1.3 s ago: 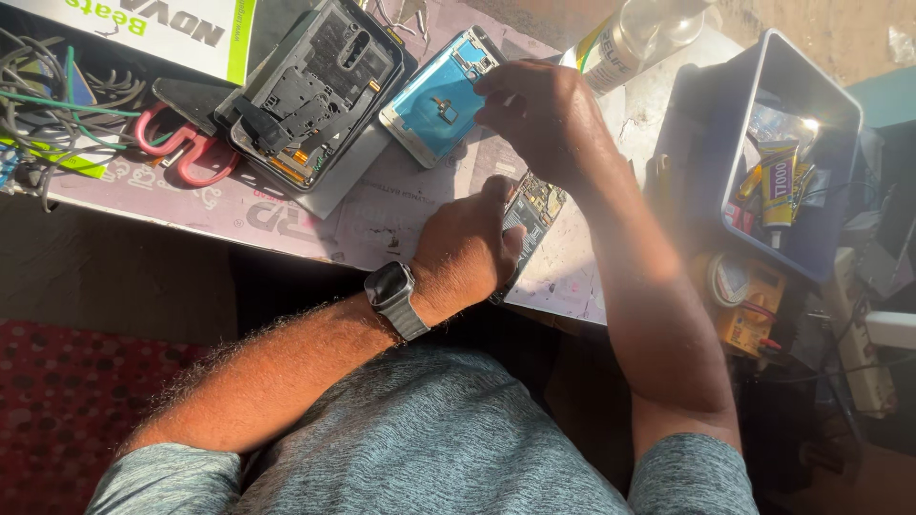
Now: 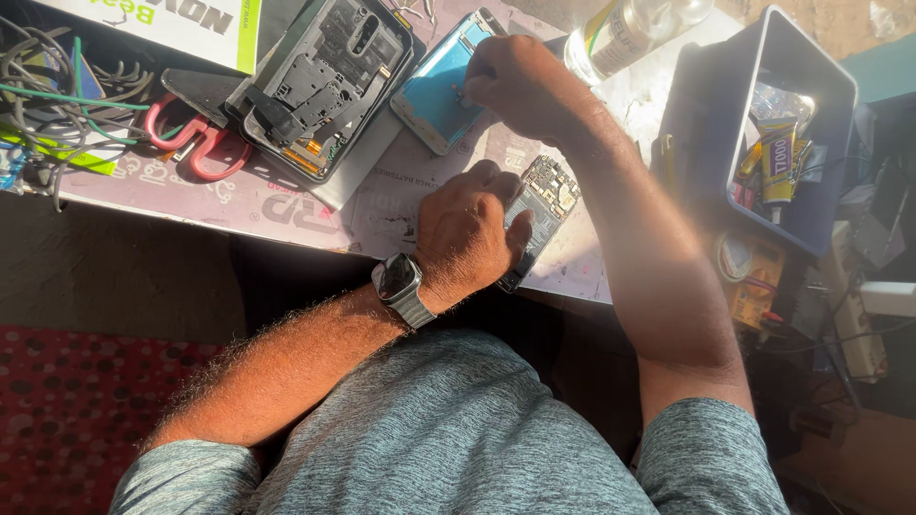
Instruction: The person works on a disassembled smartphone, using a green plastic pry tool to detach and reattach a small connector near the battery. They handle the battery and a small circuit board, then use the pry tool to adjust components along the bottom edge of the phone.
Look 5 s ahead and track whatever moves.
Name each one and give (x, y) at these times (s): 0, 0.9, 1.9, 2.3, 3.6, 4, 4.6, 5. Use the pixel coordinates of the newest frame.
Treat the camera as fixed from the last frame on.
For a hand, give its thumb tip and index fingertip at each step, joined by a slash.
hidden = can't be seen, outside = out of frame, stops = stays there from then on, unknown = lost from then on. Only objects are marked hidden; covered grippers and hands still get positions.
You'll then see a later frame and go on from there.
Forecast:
small blue sensor with flex cable: (465, 94) (529, 135) (593, 130) (585, 117) hidden (490, 171) stops
lime green precision screwdriver: hidden (631, 162) (631, 162) hidden (605, 199) (648, 174) (642, 177) (624, 168)
left hand: (527, 214)/(510, 192) (515, 142)/(510, 140) (576, 138)/(571, 136) (566, 129)/(560, 129) (539, 121)/(528, 109) (549, 124)/(548, 108) (551, 107)/(544, 105) (552, 108)/(549, 102)
right hand: (467, 85)/(472, 84) (565, 192)/(587, 180) (568, 187)/(586, 161) (583, 175)/(603, 164) (607, 233)/(620, 227) (656, 238)/(650, 221) (646, 174)/(671, 162) (620, 168)/(650, 154)

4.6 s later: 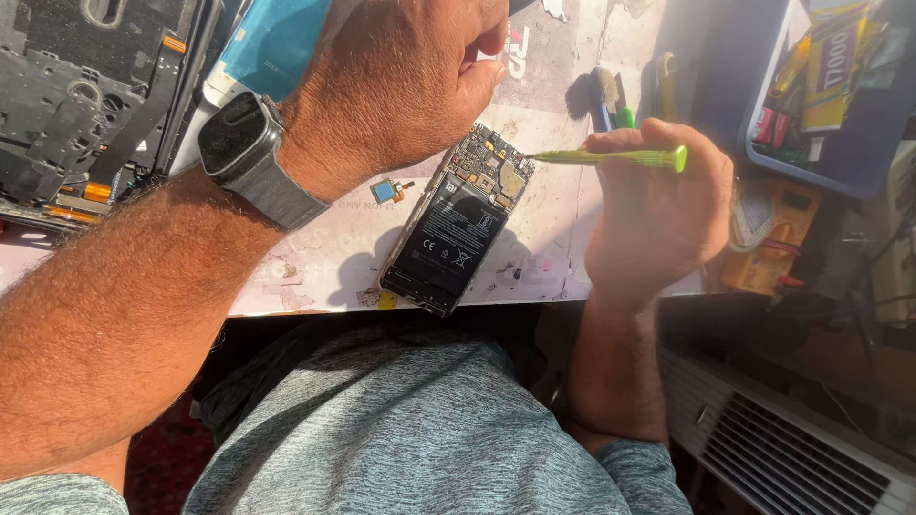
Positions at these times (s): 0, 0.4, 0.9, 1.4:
lime green precision screwdriver: (613, 157) (589, 143) (625, 143) (585, 132)
left hand: (484, 57)/(473, 56) (484, 61)/(479, 53) (475, 113)/(482, 104) (474, 81)/(481, 72)
right hand: (620, 148)/(654, 133) (587, 137)/(625, 121) (644, 135)/(685, 115) (587, 130)/(622, 111)

